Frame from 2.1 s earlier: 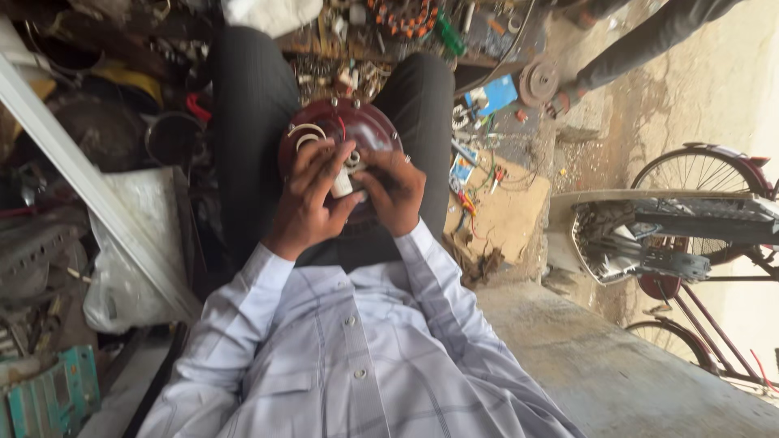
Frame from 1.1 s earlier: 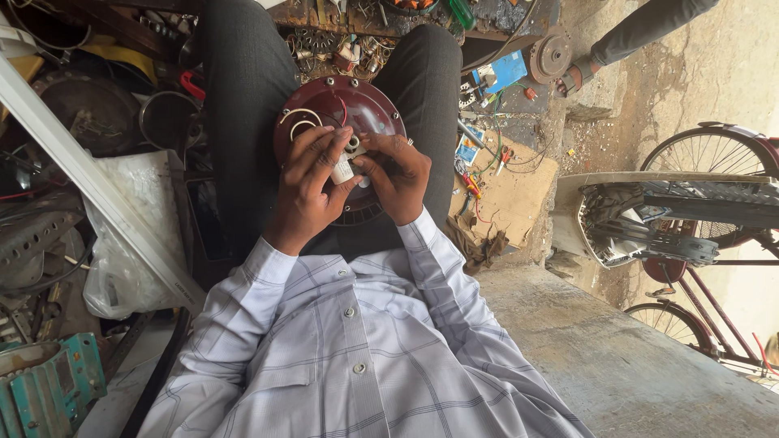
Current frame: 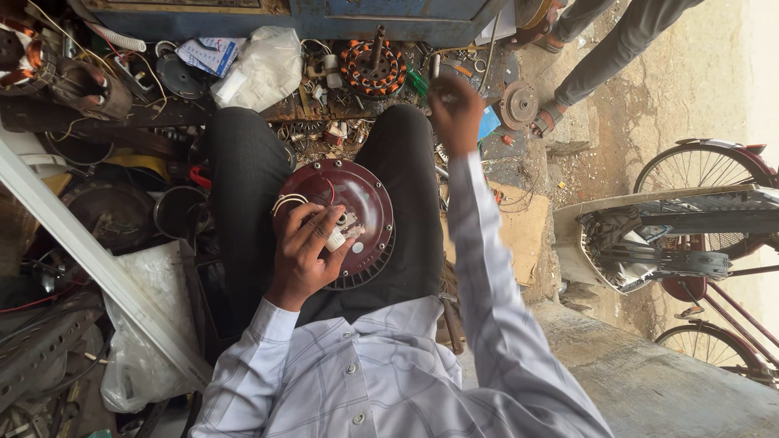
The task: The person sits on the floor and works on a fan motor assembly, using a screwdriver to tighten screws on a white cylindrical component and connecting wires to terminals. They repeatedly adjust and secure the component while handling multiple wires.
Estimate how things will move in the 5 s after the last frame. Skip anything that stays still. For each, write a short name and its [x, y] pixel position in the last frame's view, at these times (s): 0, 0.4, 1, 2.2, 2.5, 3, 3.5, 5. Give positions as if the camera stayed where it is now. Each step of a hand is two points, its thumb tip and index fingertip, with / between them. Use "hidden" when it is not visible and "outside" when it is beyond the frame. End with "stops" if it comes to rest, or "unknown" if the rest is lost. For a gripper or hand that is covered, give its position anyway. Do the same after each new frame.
green and yellow screwdriver: [414, 78] [437, 97] [432, 285] [417, 282] [417, 289] [421, 289] [420, 290] [424, 295]
right hand: [428, 89]/[429, 76] [451, 100]/[448, 90] [443, 302]/[449, 289] [438, 291]/[435, 284] [435, 290]/[427, 299] [434, 294]/[428, 299] [426, 308]/[436, 297] [434, 312]/[441, 303]

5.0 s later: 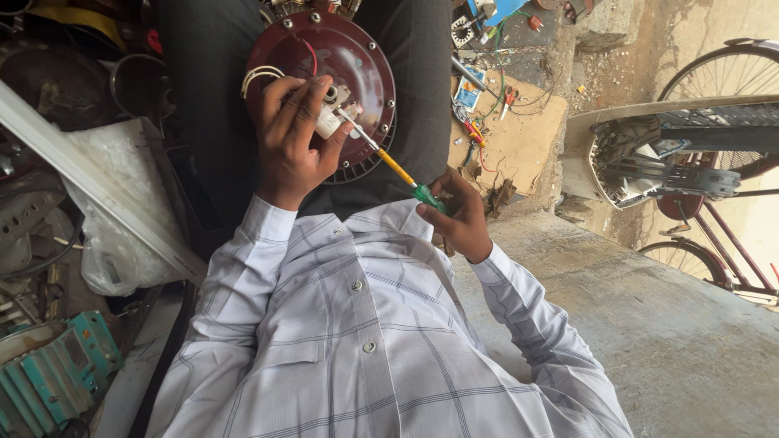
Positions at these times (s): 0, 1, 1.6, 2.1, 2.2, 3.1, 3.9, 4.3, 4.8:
white cylindrical capacitor with wires and terminal block: [326, 122] [326, 123] [326, 125] [327, 125] [326, 125] [326, 124] [327, 134] [332, 152] [330, 167]
green and yellow screwdriver: [416, 189] [417, 190] [416, 191] [417, 191] [414, 192] [411, 198] [418, 199] [420, 215] [416, 226]
left hand: [354, 121]/[324, 75] [354, 123]/[326, 79] [353, 123]/[326, 79] [353, 122]/[327, 80] [354, 125]/[327, 81] [353, 123]/[328, 81] [352, 132]/[328, 90] [359, 154]/[333, 114] [353, 170]/[329, 133]
right hand: [425, 207]/[433, 198] [431, 191]/[422, 198] [422, 210]/[428, 206] [423, 203]/[424, 204] [425, 198]/[420, 208] [426, 195]/[415, 218] [427, 212]/[427, 211] [431, 235]/[434, 232] [426, 250]/[428, 249]

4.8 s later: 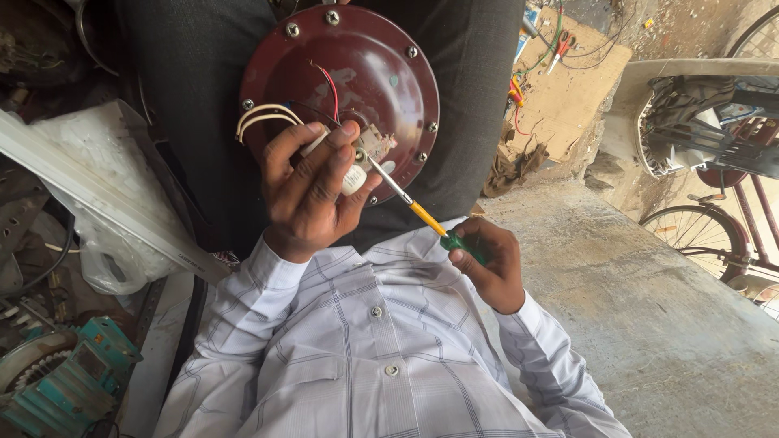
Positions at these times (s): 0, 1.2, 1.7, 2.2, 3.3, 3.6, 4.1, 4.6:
white cylindrical capacitor with wires and terminal block: [348, 175] [322, 237] [308, 225] [310, 212] [350, 177] [348, 175] [347, 166] [354, 145]
green and yellow screwdriver: [444, 236] [469, 186] hidden hidden outside stops
left hand: [375, 170]/[349, 141] [349, 233]/[305, 212] [334, 233]/[274, 187] [340, 213]/[285, 174] [368, 160]/[349, 183] [369, 158]/[337, 166] [360, 147]/[352, 150] [368, 143]/[366, 118]
right hand: [450, 251]/[451, 243] [457, 196]/[460, 174] unknown

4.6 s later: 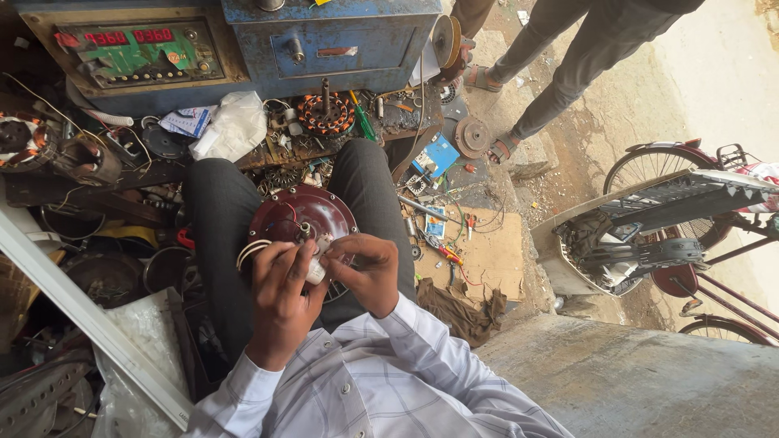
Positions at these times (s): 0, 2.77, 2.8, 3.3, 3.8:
white cylindrical capacitor with wires and terminal block: [313, 269] [276, 209] [276, 210] [268, 207] [246, 227]
left hand: [323, 271]/[310, 237] [291, 213]/[284, 196] [292, 212]/[283, 196] [285, 207]/[276, 194] [267, 227]/[255, 216]

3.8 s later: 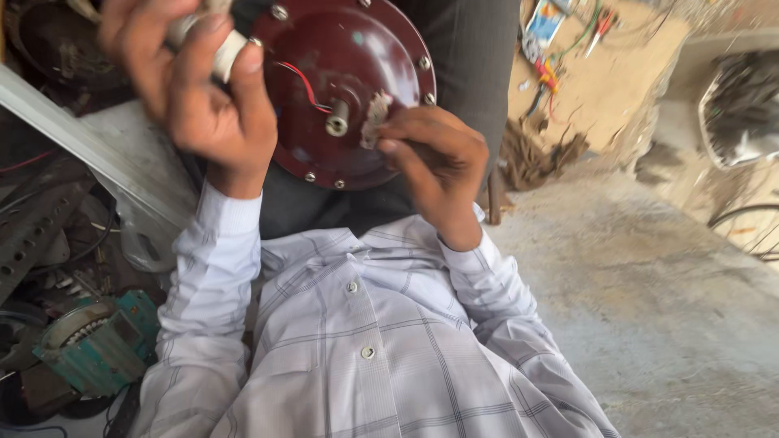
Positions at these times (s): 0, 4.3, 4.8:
white cylindrical capacitor with wires and terminal block: [219, 46] [305, 108] [302, 102]
left hand: [263, 49]/[235, 20] [338, 126]/[330, 103] [340, 121]/[329, 99]

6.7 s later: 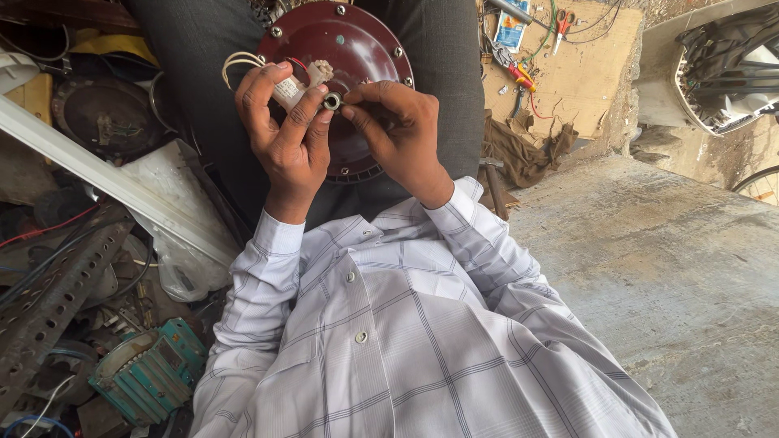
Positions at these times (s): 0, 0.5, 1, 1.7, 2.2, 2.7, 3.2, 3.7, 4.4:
white cylindrical capacitor with wires and terminal block: [290, 92] [290, 92] [289, 92] [290, 93] [267, 92] [270, 87] stops
left hand: [333, 110]/[328, 85] [335, 111]/[330, 87] [335, 110]/[329, 86] [335, 111]/[331, 87] [296, 112]/[287, 83] [297, 96]/[289, 73] [300, 99]/[288, 76] [306, 101]/[295, 81] [307, 96]/[299, 77]
right hand: [345, 107]/[350, 97] [343, 110]/[346, 98] [342, 108]/[350, 98] [346, 120]/[347, 101] [323, 106]/[349, 106] [353, 96]/[353, 87] outside unknown

